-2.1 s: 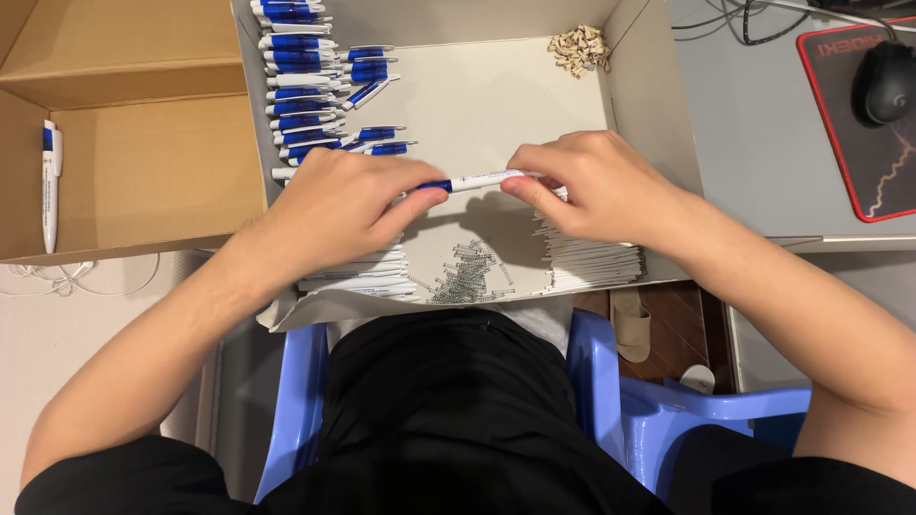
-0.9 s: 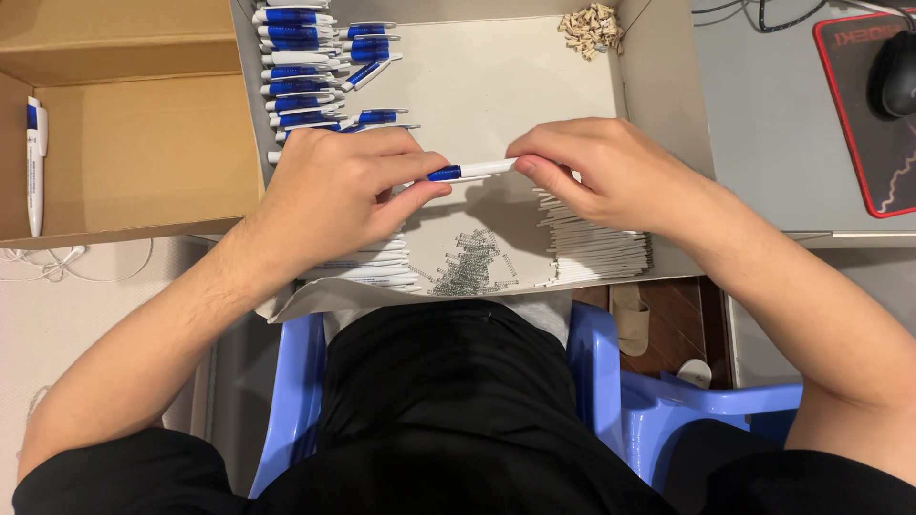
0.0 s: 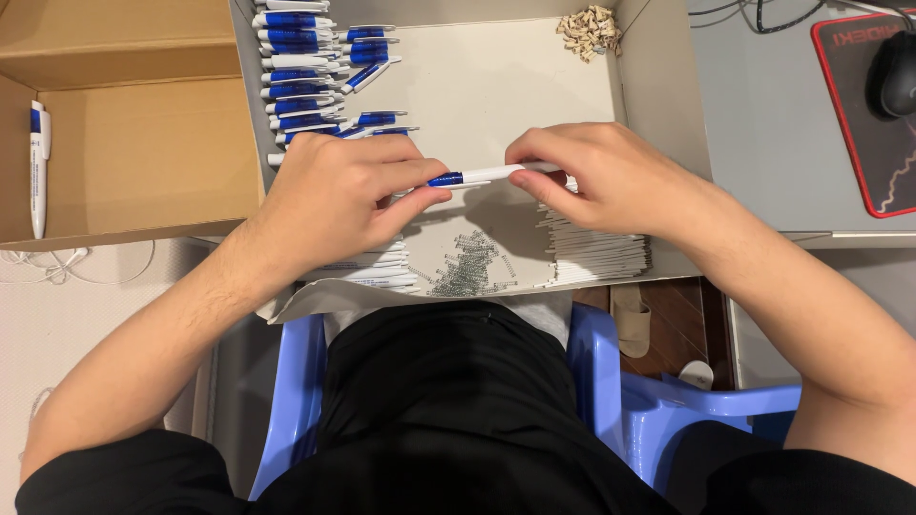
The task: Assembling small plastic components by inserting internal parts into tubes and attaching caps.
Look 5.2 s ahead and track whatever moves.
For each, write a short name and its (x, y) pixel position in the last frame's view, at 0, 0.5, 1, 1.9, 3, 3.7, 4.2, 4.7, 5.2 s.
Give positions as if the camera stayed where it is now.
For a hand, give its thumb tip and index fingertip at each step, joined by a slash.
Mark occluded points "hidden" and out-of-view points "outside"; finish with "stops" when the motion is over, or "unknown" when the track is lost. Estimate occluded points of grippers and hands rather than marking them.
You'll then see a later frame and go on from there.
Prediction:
blue pen cap with white clip: (445, 180) (446, 180) (447, 181) (449, 182) (452, 181) (460, 180) (458, 182) (461, 173) (446, 155)
white pen barrel: (501, 173) (492, 178) (514, 174) (493, 179) (516, 174) (500, 174) (505, 173) (517, 167) (532, 152)
left hand: (442, 184)/(448, 176) (444, 185)/(449, 178) (444, 184)/(449, 177) (444, 187)/(449, 179) (443, 189)/(451, 177) (434, 176)/(441, 180) (450, 197)/(451, 172) (430, 172)/(438, 175) (423, 167)/(433, 142)
right hand: (520, 170)/(517, 174) (521, 163)/(514, 178) (519, 189)/(513, 166) (516, 173)/(514, 181) (524, 181)/(517, 163) (516, 173)/(500, 171) (516, 173)/(500, 175) (521, 170)/(510, 167) (535, 164)/(521, 147)

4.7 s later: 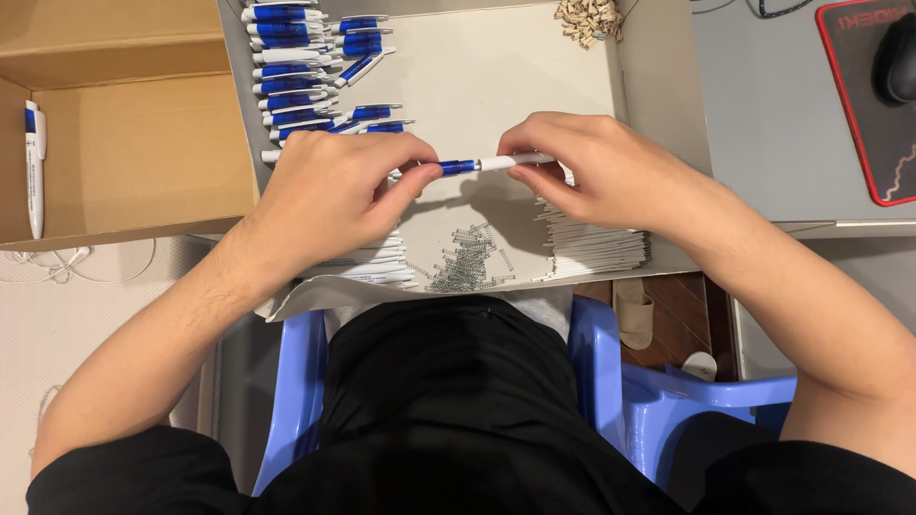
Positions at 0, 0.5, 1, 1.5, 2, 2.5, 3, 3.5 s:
blue pen cap with white clip: (455, 167) (440, 150) (447, 162) (442, 148) (459, 169) (409, 133) (347, 105) (324, 100)
white pen barrel: (512, 160) (527, 145) (519, 131) (537, 165) (556, 202) (534, 174) (518, 154) (512, 160)
left hand: (424, 167)/(432, 170) (417, 162)/(426, 137) (422, 167)/(425, 143) (419, 151)/(427, 135) (445, 162)/(465, 155) (380, 138)/(386, 126) (318, 117)/(320, 107) (301, 110)/(303, 102)
right hand: (517, 163)/(506, 161) (531, 157)/(516, 141) (523, 145)/(494, 125) (532, 128)/(508, 158) (517, 166)/(454, 192) (497, 205)/(476, 209) (459, 245)/(448, 257) (476, 271)/(441, 261)

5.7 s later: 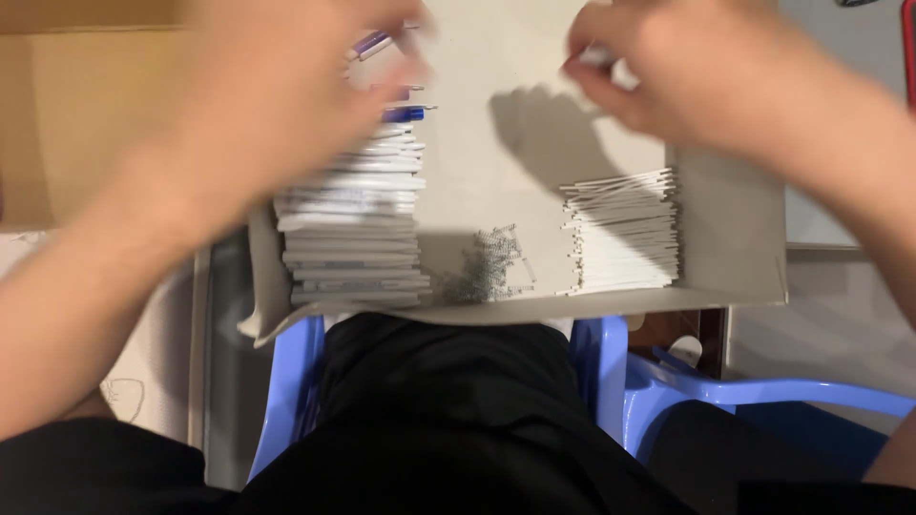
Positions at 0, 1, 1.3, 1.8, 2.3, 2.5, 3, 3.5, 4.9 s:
blue pen cap with white clip: (375, 43) (463, 18) stops
white pen barrel: (621, 72) (585, 163) (570, 200) hidden hidden hidden (596, 217) (603, 191) (637, 266)
thin white ink refill: hidden (507, 185) (490, 187) (482, 186) (445, 147) (445, 151) (465, 171) (507, 168) hidden
left hand: (416, 65)/(419, 41) (466, 195)/(475, 208) (431, 197)/(434, 206) (433, 198)/(432, 195) (380, 152)/(381, 153) (381, 156)/(382, 154) (417, 169)/(405, 172) (497, 200)/(501, 154) (473, 207)/(488, 180)
right hand: (580, 74)/(580, 61) (538, 199)/(544, 171) (554, 194)/(555, 165) (542, 178)/(547, 167) (521, 211)/(525, 203) (509, 199)/(519, 195) (517, 186)/(530, 178) (565, 172)/(566, 170) (528, 215)/(522, 184)

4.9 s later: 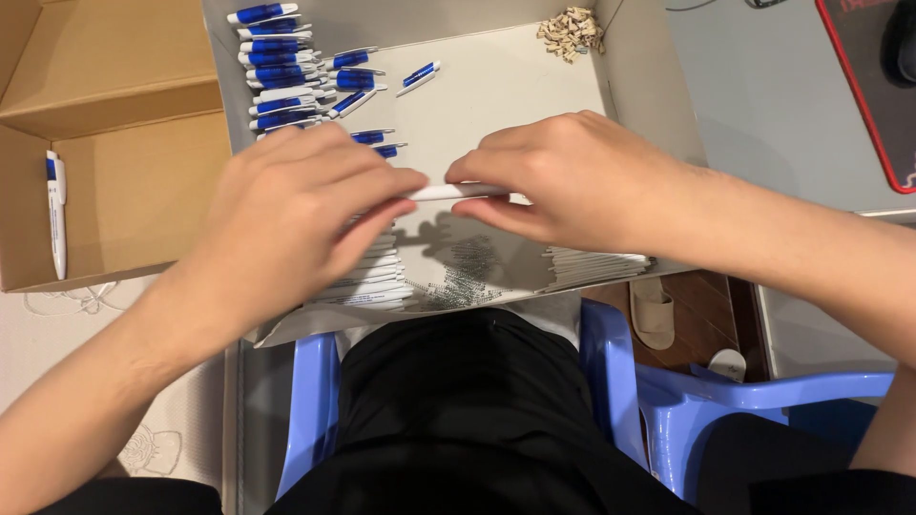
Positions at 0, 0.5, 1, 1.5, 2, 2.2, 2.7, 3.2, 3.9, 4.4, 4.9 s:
white pen barrel: (451, 190) (324, 196) (323, 193) (311, 184) (311, 184) (311, 184) (311, 184) (311, 184) (311, 184) hidden hidden
blue pen cap with white clip: (54, 170) (54, 170) (54, 170) (54, 170) (77, 166) (85, 165) (102, 162) (230, 192) (111, 24) (379, 177) (408, 177)
white pen barrel: (59, 230) (59, 230) (59, 230) (59, 230) (59, 230) (59, 230) (90, 236) (167, 230) (120, 70) (466, 172) (479, 170)
left hand: (411, 206)/(421, 183) (295, 205)/(286, 191) (205, 209)/(248, 230) (257, 194)/(281, 197) (119, 107)/(108, 82) (102, 156)/(74, 152) (109, 193)/(77, 179) (239, 207)/(282, 203) (140, 40)/(146, 44) (411, 182)/(389, 176) (400, 183)/(403, 172)
right hand: (464, 210)/(458, 186) (501, 183)/(505, 184) (515, 179)/(526, 181) (520, 180)/(530, 183) (520, 182)/(542, 189) (518, 183)/(540, 190) (523, 185)/(548, 194) (524, 190)/(543, 197) (518, 174)/(525, 178) (501, 188)/(478, 163) (508, 176)/(499, 153)

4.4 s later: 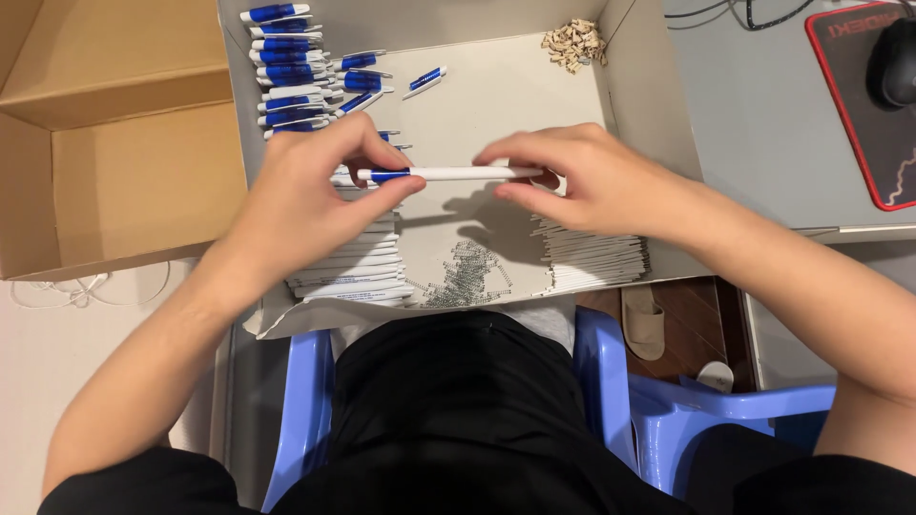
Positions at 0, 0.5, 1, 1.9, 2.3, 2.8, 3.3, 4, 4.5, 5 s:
blue pen cap with white clip: (388, 176) (412, 178) (416, 187) (430, 192) (431, 199) stops
white pen barrel: (474, 173) (491, 172) (480, 178) (482, 186) (485, 188) (484, 191) (485, 193) (487, 193) (488, 193) (505, 188)
left hand: (416, 183)/(394, 176) (404, 185)/(407, 174) (417, 190)/(420, 176) (425, 191)/(408, 192) (431, 205)/(385, 222) (427, 205)/(420, 195) (427, 206)/(410, 209) (425, 207)/(419, 202) stops
right hand: (502, 193)/(480, 168) (509, 182)/(501, 159) (513, 178)/(521, 182) (519, 191)/(537, 192) (515, 188)/(537, 193) (517, 189)/(533, 197) (524, 182)/(532, 195) (521, 187)/(524, 190) (522, 187)/(518, 185) (521, 200)/(521, 175)

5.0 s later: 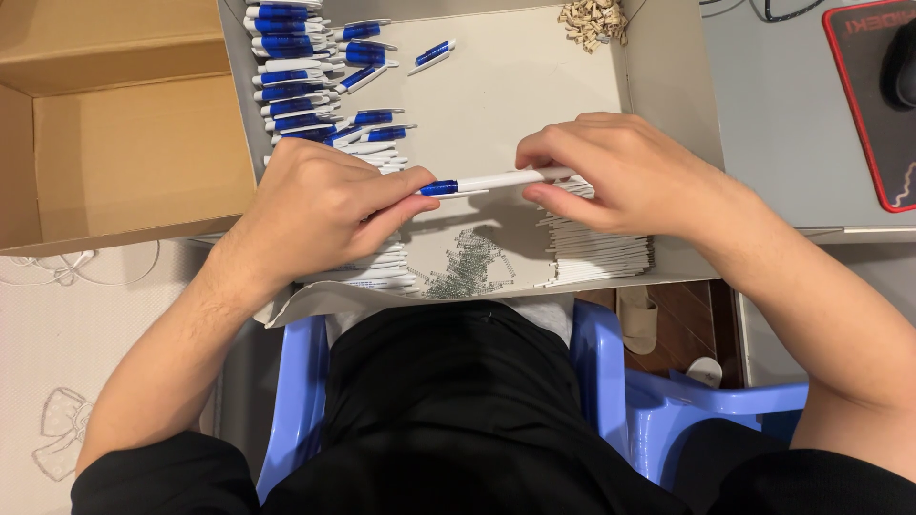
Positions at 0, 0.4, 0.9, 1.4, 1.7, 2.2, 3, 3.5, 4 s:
blue pen cap with white clip: (439, 187) (441, 190) (440, 189) (440, 190) (441, 188) (441, 184) (446, 184) (453, 188) (442, 160)
left hand: (433, 196)/(426, 188) (433, 196)/(426, 190) (436, 197)/(428, 188) (434, 199)/(429, 189) (433, 196)/(424, 194) (433, 195)/(425, 188) (433, 192)/(425, 192) (421, 186)/(408, 210) (419, 166)/(429, 154)
right hand: (531, 190)/(533, 164) (531, 187)/(537, 170) (532, 182)/(538, 173) (531, 181)/(534, 171) (533, 180)/(525, 164) (528, 181)/(518, 159) (523, 187)/(521, 172) (523, 187)/(528, 163) (534, 170)/(533, 152)

